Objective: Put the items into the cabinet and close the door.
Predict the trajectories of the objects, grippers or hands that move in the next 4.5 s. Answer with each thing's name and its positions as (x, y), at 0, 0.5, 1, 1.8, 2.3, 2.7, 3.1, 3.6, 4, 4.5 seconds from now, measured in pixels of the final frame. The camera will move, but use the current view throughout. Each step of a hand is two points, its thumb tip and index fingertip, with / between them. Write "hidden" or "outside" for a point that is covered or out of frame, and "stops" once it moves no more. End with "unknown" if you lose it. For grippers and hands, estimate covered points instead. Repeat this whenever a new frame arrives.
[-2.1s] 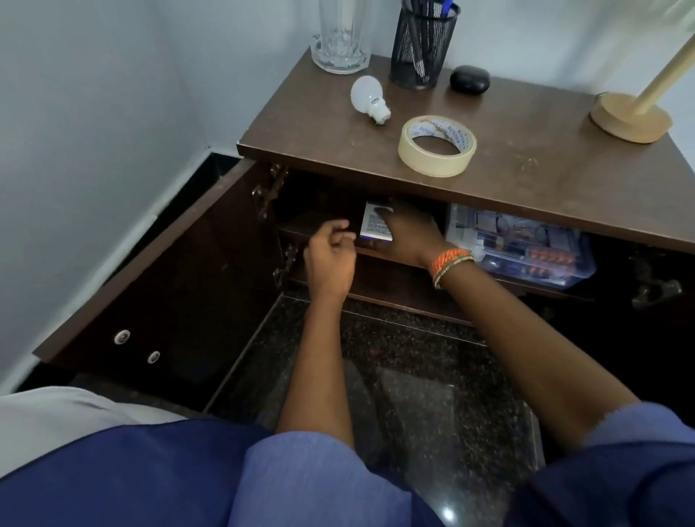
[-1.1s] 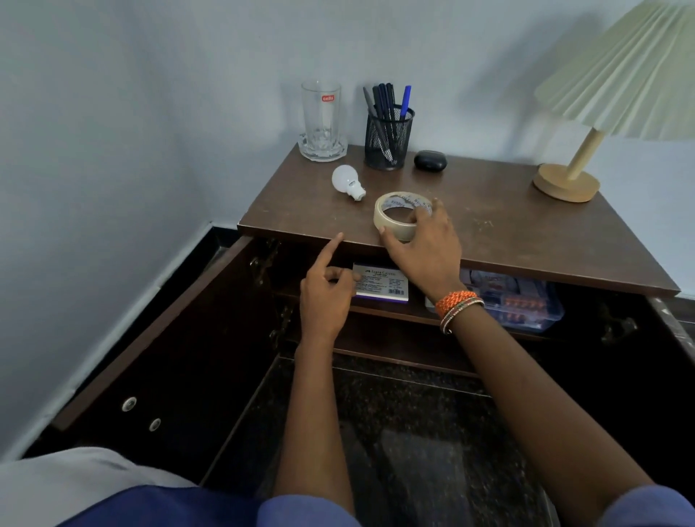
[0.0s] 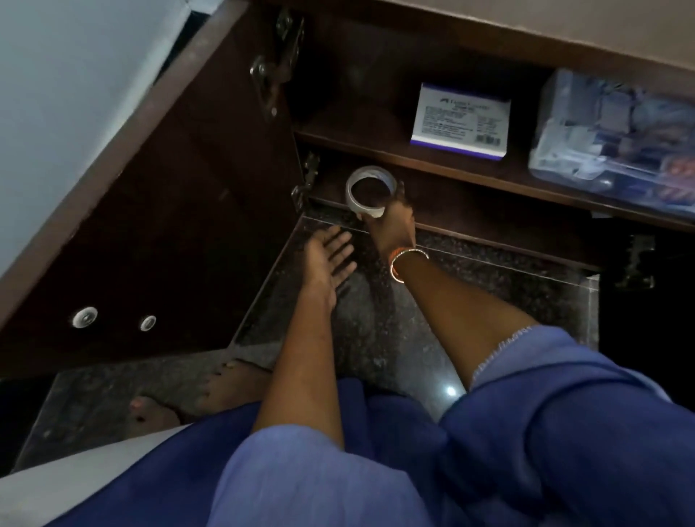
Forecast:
roll of masking tape: (371, 191) (364, 171) stops
white light bulb: outside outside outside outside outside outside (415, 16) (360, 105) (361, 91) (359, 89)
left hand: (326, 233)/(343, 227) (311, 254)/(328, 250) (330, 220)/(340, 212) (376, 42)/outside (368, 60)/outside (360, 73)/outside (310, 144)/(339, 127) (352, 170)/(330, 137) (346, 173)/(326, 143) (350, 179)/(335, 151)
right hand: (361, 216)/(383, 195) (359, 190)/(375, 176) (363, 223)/(355, 219) outside outside outside (420, 85)/(453, 33) (368, 121)/(378, 118) (367, 112)/(385, 102) (360, 114)/(398, 75)

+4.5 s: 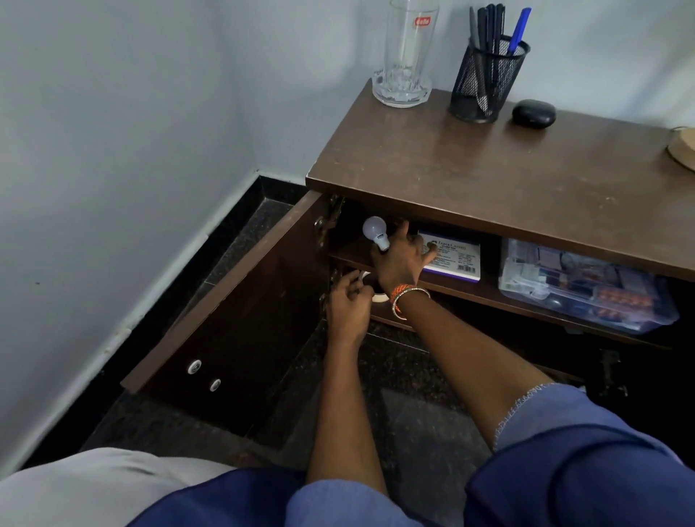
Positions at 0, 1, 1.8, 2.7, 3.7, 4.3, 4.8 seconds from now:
brown wooden cabinet door: (662, 407) (662, 407) (662, 407) outside (603, 355) (609, 336) (589, 333)
brown wooden cabinet door: (241, 321) (241, 321) (241, 321) (241, 321) (241, 321) (241, 321) (260, 335)
left hand: (370, 288)/(359, 269) (367, 286)/(357, 267) (490, 278)/(482, 233) outside (548, 314)/(550, 291) (498, 305)/(505, 267) (202, 224)/(229, 208)
right hand: (376, 247)/(402, 224) (373, 248)/(399, 227) (521, 278)/(542, 239) outside (569, 335)/(564, 344) (541, 295)/(556, 300) (223, 291)/(213, 275)

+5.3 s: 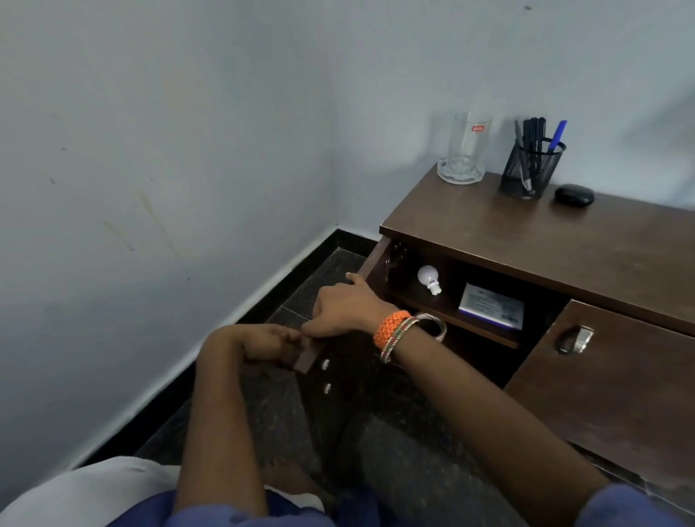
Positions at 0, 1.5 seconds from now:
brown wooden cabinet door: (342, 364) (434, 308)
left hand: (297, 357)/(310, 358) (525, 308)/(515, 309)
right hand: (299, 321)/(328, 331) (583, 356)/(576, 346)

